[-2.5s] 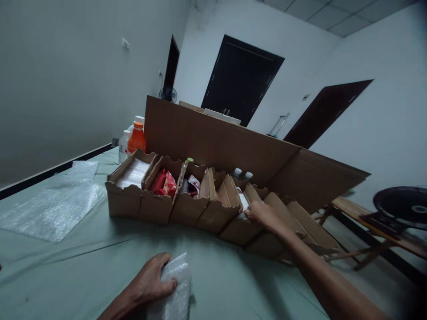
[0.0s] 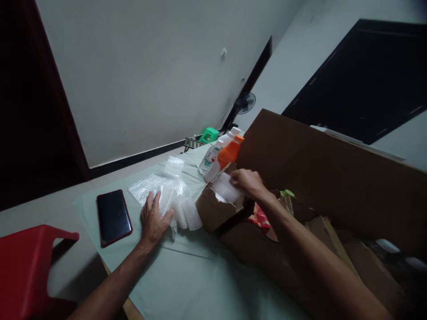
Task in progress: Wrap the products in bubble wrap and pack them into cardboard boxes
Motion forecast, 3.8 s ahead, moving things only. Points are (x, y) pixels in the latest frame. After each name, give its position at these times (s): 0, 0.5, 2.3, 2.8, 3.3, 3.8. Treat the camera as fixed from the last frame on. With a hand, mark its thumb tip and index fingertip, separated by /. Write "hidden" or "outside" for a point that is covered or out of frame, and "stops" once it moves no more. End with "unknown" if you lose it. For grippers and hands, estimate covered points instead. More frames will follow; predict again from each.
bunch of bubble wrap: (175, 210) (171, 209) (182, 220) stops
folded bubble wrap piece: (225, 188) (178, 195) hidden hidden hidden hidden
left hand: (169, 207)/(160, 192) (144, 195)/(150, 188) unknown
right hand: (236, 179)/(235, 183) (183, 200)/(181, 189) outside outside outside unknown

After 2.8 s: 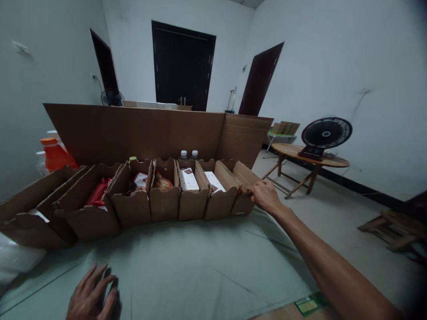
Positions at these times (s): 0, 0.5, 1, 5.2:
cardboard box with red and pink packets: (244, 188) (239, 221) (205, 218) (205, 218)
left hand: (112, 290)/(115, 278) (112, 285)/(116, 276) (160, 283)/(166, 259) (74, 292)/(77, 264)
right hand: (254, 195)/(247, 194) (221, 207)/(222, 210) (292, 220)/(291, 211) (172, 279)/(175, 267)

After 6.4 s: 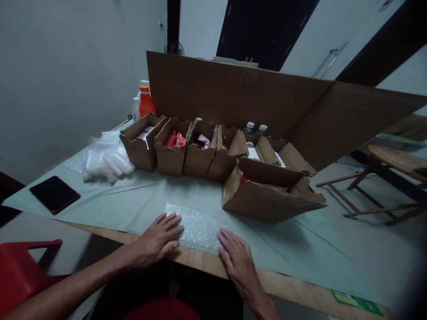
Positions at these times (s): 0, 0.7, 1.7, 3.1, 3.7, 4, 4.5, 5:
long bubble wrap sheet: (195, 228) (202, 216) (192, 225) (193, 220) (192, 219) (191, 218) (191, 223) (194, 219)
left hand: (176, 243)/(185, 228) (170, 202)/(176, 203) (160, 224)/(165, 211) (176, 237)/(183, 231) (177, 244)/(187, 231) (177, 232)/(183, 223) (178, 236)/(185, 226) (179, 224)/(178, 216)
right hand: (219, 246)/(214, 233) (231, 221)/(224, 220) (233, 238)/(229, 233) (198, 259)/(200, 240) (200, 241)/(189, 237) (202, 233)/(197, 225) (201, 235)/(195, 229) (198, 224)/(195, 218)

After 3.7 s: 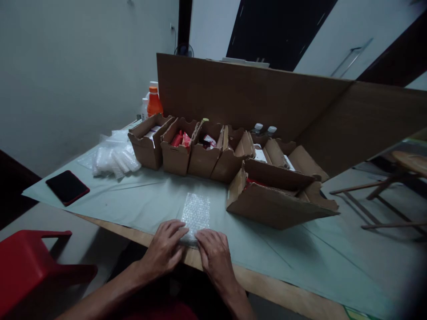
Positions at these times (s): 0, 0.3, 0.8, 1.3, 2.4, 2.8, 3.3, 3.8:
cardboard box with red and pink packets: (277, 197) (277, 197) (277, 197) (277, 197) (285, 201) (286, 200) (280, 197) (283, 201)
long bubble wrap sheet: (195, 219) (194, 218) (194, 222) (197, 219) (363, 196) (264, 188) (270, 191) hidden
left hand: (179, 243)/(189, 230) (180, 231)/(186, 223) (181, 234)/(188, 225) (182, 222)/(181, 215) (251, 204)/(260, 206) (247, 204)/(259, 206) (241, 198)/(246, 177) (255, 205)/(244, 180)
right hand: (202, 242)/(192, 237) (205, 233)/(200, 225) (204, 236)/(198, 229) (202, 224)/(198, 218) (377, 205)/(371, 198) (265, 190)/(262, 195) (323, 199)/(314, 195) (296, 217)/(294, 219)

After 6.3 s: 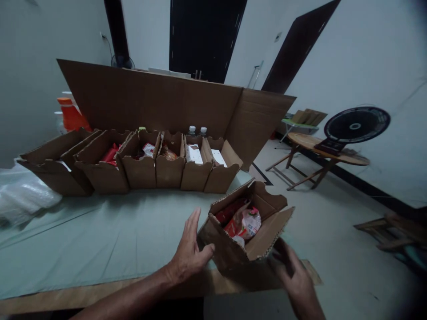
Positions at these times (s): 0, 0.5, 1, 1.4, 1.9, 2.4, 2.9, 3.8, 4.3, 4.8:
cardboard box with red and pink packets: (246, 228) (268, 215) (254, 178) (251, 171) (250, 169) (245, 163) stops
cardboard box with white carton: (220, 166) (220, 166) (220, 166) (220, 166) (220, 166) (220, 166) (223, 173) (237, 203) (188, 225) (185, 221)
left hand: (210, 245)/(200, 210) (239, 258)/(234, 224) (200, 241)/(208, 229) (201, 242)/(207, 233) (201, 242)/(208, 233) (201, 242)/(208, 233) (194, 230)/(201, 220) (214, 203)/(210, 193) (149, 197)/(157, 200) (136, 236)/(143, 221)
right hand: (267, 256)/(271, 236) (252, 239)/(255, 233) (254, 187)/(252, 184) (247, 187)/(245, 179) (244, 187)/(244, 177) (248, 177)/(251, 168) (235, 182)/(230, 181) (259, 222)/(253, 210) unknown

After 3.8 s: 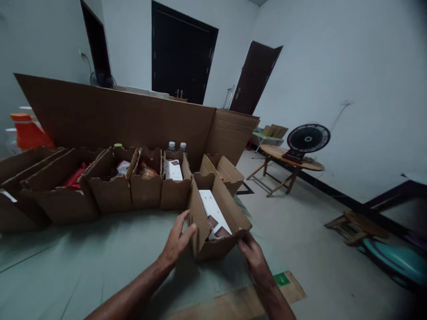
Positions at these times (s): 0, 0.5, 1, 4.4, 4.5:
cardboard box with white carton: (216, 219) (164, 252) (161, 246) (127, 200) (127, 200)
left hand: (193, 222)/(189, 209) (116, 224)/(129, 224) (98, 276)/(110, 253) outside outside

